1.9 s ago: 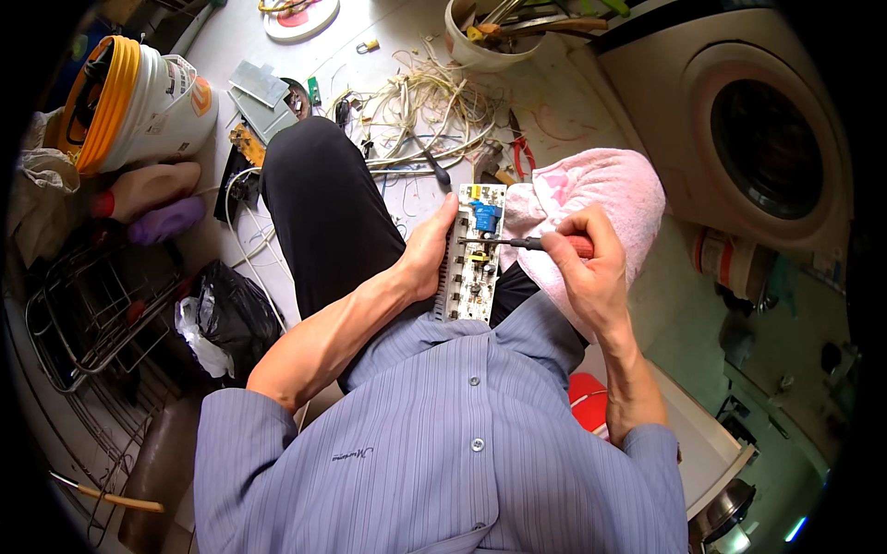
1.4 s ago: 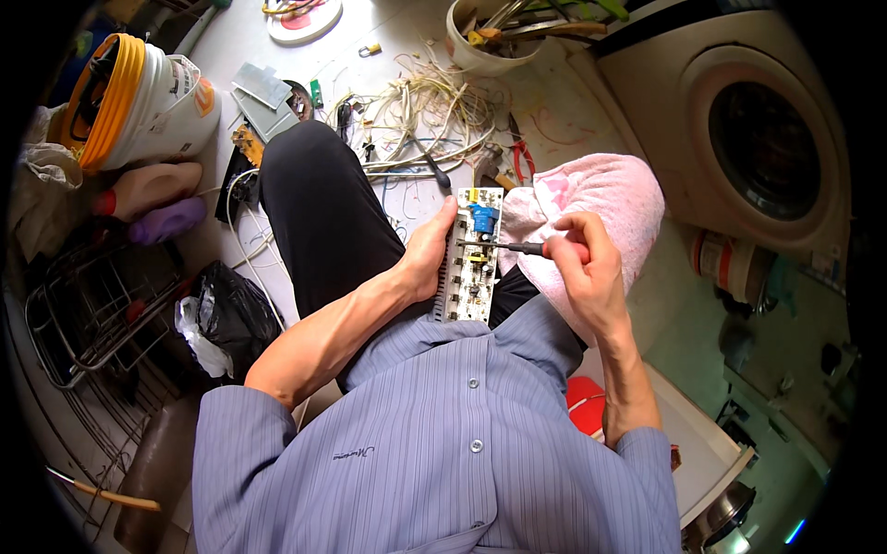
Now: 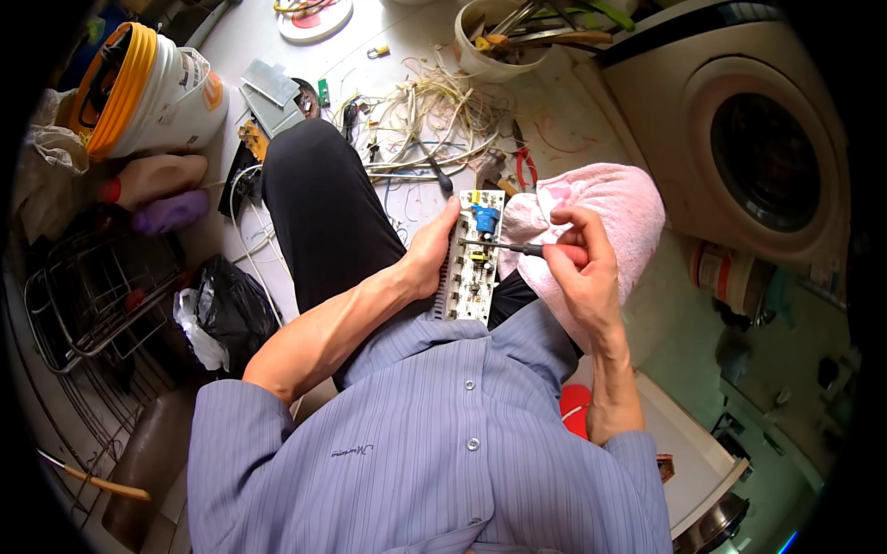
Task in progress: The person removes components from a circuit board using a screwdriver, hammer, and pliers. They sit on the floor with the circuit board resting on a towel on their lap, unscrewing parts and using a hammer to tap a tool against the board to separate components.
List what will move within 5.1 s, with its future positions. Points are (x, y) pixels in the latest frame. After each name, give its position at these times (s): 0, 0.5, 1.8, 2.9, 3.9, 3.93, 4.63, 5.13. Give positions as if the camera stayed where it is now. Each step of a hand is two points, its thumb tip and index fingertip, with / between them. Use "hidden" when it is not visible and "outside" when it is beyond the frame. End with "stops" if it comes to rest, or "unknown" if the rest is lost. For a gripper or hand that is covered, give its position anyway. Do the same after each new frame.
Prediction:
red-handled screwdriver: (529, 249) (532, 245) (534, 249) (537, 249) (564, 253) (568, 249) (565, 215) (546, 266)
right hand: (555, 244)/(553, 226) (552, 244)/(557, 216) (554, 248)/(557, 218) (554, 242)/(561, 215) (594, 228)/(596, 218) (602, 226)/(604, 215) (587, 217)/(594, 215) (570, 257)/(580, 255)

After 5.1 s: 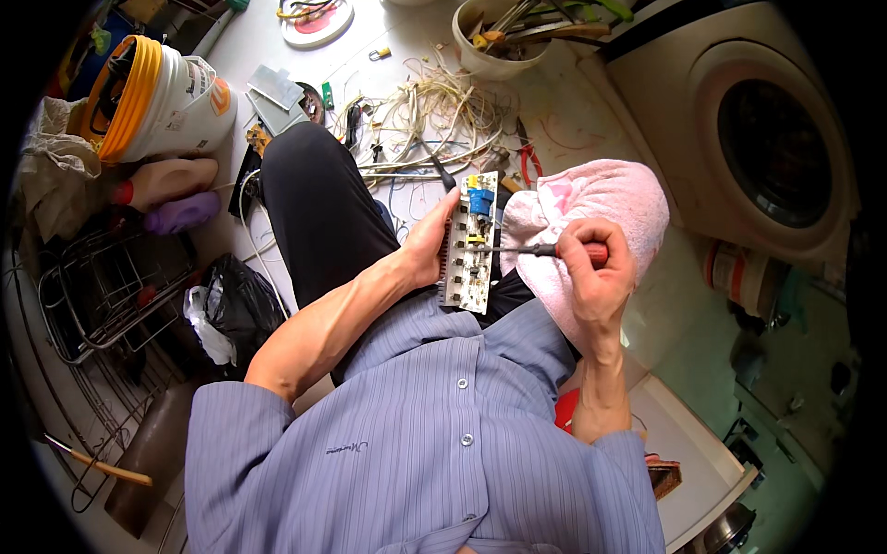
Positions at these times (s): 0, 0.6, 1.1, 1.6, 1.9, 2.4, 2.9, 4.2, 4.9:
white circuit board with heat sink: (470, 244) (472, 246) (474, 246) (474, 244) (475, 245) (476, 249) (474, 251) (456, 228) (386, 189)
red-handled screwdriver: (539, 249) (512, 265) (515, 266) (514, 269) (516, 266) (515, 267) (524, 260) (511, 206) (406, 149)
wooden-handled claw hammer: (510, 184) (510, 184) (510, 184) (510, 184) (510, 184) (510, 184) (510, 184) (510, 184) (541, 202)
left hand: (457, 189)/(493, 203) (462, 191)/(497, 214) (464, 190)/(497, 210) (464, 191)/(498, 211) (466, 192)/(498, 212) (470, 202)/(497, 224) (482, 252)/(496, 233) (461, 218)/(468, 201) (391, 168)/(382, 166)
right hand: (564, 239)/(575, 237) (526, 273)/(542, 273) (528, 273)/(546, 272) (522, 281)/(540, 281) (528, 277)/(547, 277) (525, 271)/(545, 269) (536, 262)/(550, 257) (611, 229)/(645, 200) (525, 216)/(526, 209)

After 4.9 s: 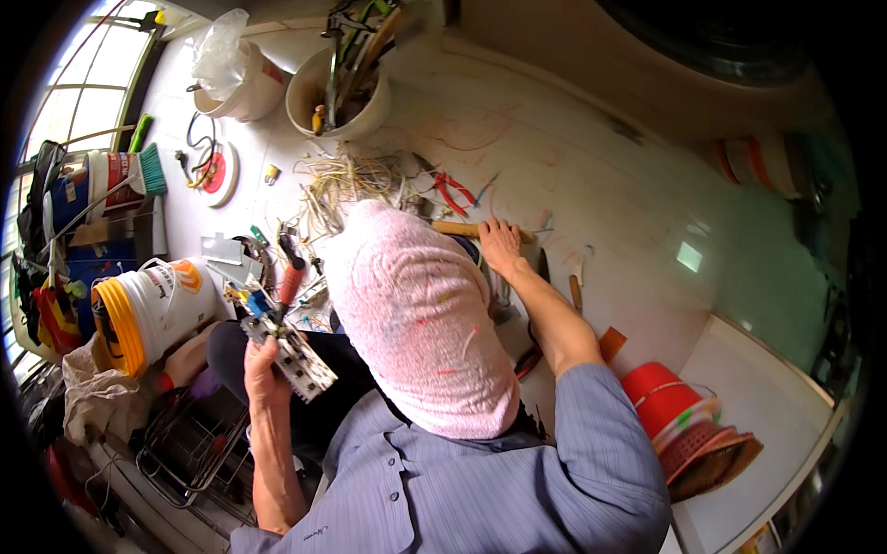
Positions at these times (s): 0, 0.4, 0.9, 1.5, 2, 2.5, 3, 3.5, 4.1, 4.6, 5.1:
white circuit board with heat sink: (284, 346) (310, 362) (348, 371) (356, 361) (351, 363) (352, 364) (353, 367) (368, 366) stops
red-handled screwdriver: (283, 303) (315, 324) (380, 333) (396, 330) (393, 337) (393, 337) (399, 343) (391, 380) (394, 379) (397, 373) (396, 369)
wooden-handled claw hammer: (473, 230) (467, 234) (544, 413) (522, 500) (510, 434) hidden hidden hidden hidden hidden hidden
left hand: (271, 336)/(279, 323) (295, 353)/(307, 335) (343, 366)/(352, 340) (355, 359)/(357, 329) (352, 362)/(355, 337) (347, 366)/(356, 338) (351, 367)/(359, 337) (332, 331)/(366, 327) (337, 331)/(373, 336) (339, 331)/(373, 339) (337, 327)/(370, 332)
right hand: (485, 236)/(484, 228) (484, 250)/(492, 237) (577, 282)/(569, 272) (565, 333)/(569, 335) (550, 315)/(555, 318) (534, 266)/(535, 253) (498, 246)/(499, 213) (413, 390)/(411, 380) (396, 387)/(415, 381) (400, 383)/(419, 376) (402, 380)/(418, 371)

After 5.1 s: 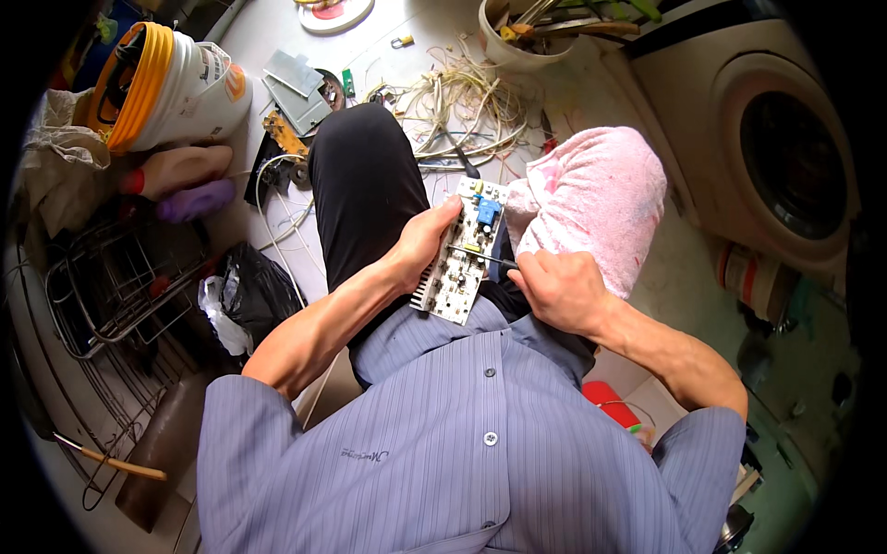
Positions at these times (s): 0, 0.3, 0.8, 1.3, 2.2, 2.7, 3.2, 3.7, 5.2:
white circuit board with heat sink: (462, 252) (464, 253) (466, 255) (464, 248) (469, 244) (466, 239) (463, 235) (459, 229) (461, 228)
red-handled screwdriver: (513, 266) (506, 272) (508, 270) (511, 257) (539, 257) (529, 250) (527, 242) (527, 239) (526, 232)
left hand: (457, 198)/(484, 222) (459, 200)/(487, 225) (465, 202)/(491, 226) (471, 196)/(491, 224) (489, 235)/(491, 224) (450, 186)/(489, 207) (448, 183)/(486, 204) (437, 179)/(478, 193) (440, 178)/(480, 191)
right hand: (514, 279)/(535, 277) (516, 272)/(522, 293) (511, 281)/(532, 282) (514, 267)/(531, 265) (555, 240)/(561, 251) (561, 231)/(559, 240) (544, 242)/(554, 223) (549, 233)/(552, 224) (554, 221)/(556, 203)

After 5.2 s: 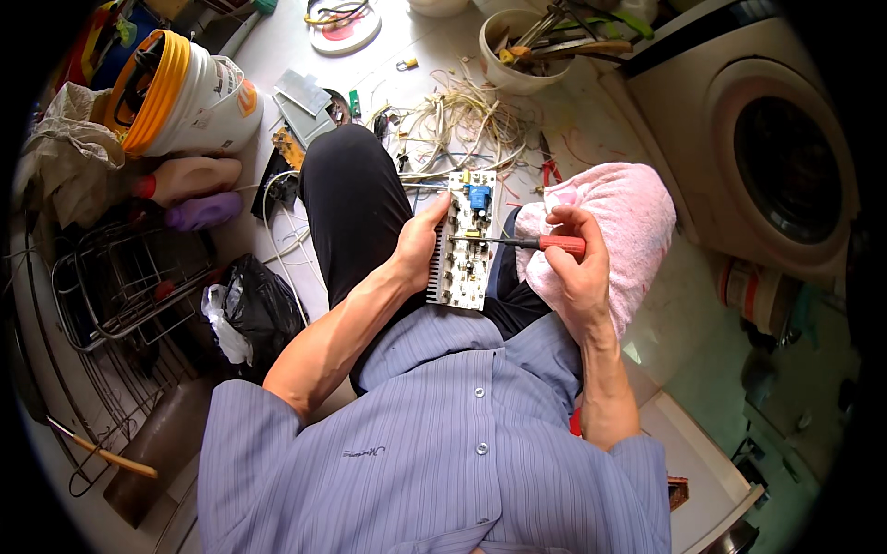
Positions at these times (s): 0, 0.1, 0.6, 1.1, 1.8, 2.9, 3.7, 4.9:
red-handled screwdriver: (525, 242) (525, 242) (527, 248) (528, 242) (529, 243) (567, 258) (560, 249) hidden
left hand: (443, 193)/(481, 206) (443, 193)/(480, 206) (444, 192)/(482, 205) (445, 191)/(483, 206) (446, 191)/(484, 206) (445, 191)/(485, 204) (451, 191)/(483, 207) (460, 196)/(498, 209)
right hand: (552, 231)/(553, 214) (548, 241)/(546, 218) (553, 234)/(552, 211) (549, 240)/(550, 218) (558, 231)/(560, 210) (604, 225)/(600, 209) (614, 223)/(604, 209) unknown

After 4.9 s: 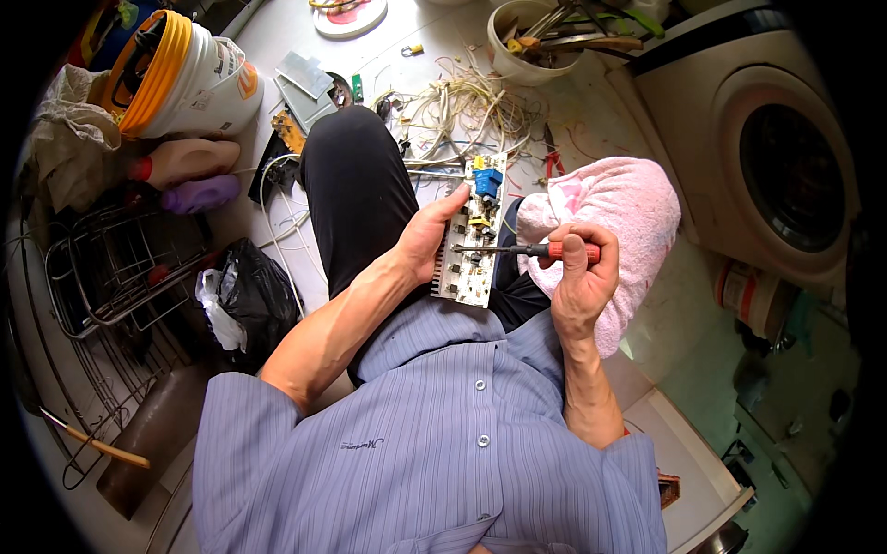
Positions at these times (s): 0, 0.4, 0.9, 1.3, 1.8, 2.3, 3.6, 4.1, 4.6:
white circuit board with heat sink: (470, 233) (469, 231) (465, 230) (465, 235) (461, 233) (462, 239) (457, 246) (413, 186) (442, 205)
red-handled screwdriver: hidden (534, 249) (528, 251) (525, 250) (518, 251) (521, 248) (514, 267) (456, 178) (488, 210)
wooden-handled claw hammer: hidden hidden hidden hidden hidden hidden hidden (575, 278) (559, 264)
left hand: (463, 183)/(500, 198) (462, 183)/(499, 198) (462, 188)/(489, 202) (474, 219)/(484, 213) (455, 206)/(481, 216) (469, 227)/(479, 201) (479, 266)/(474, 239) (430, 187)/(423, 168) (460, 212)/(444, 194)

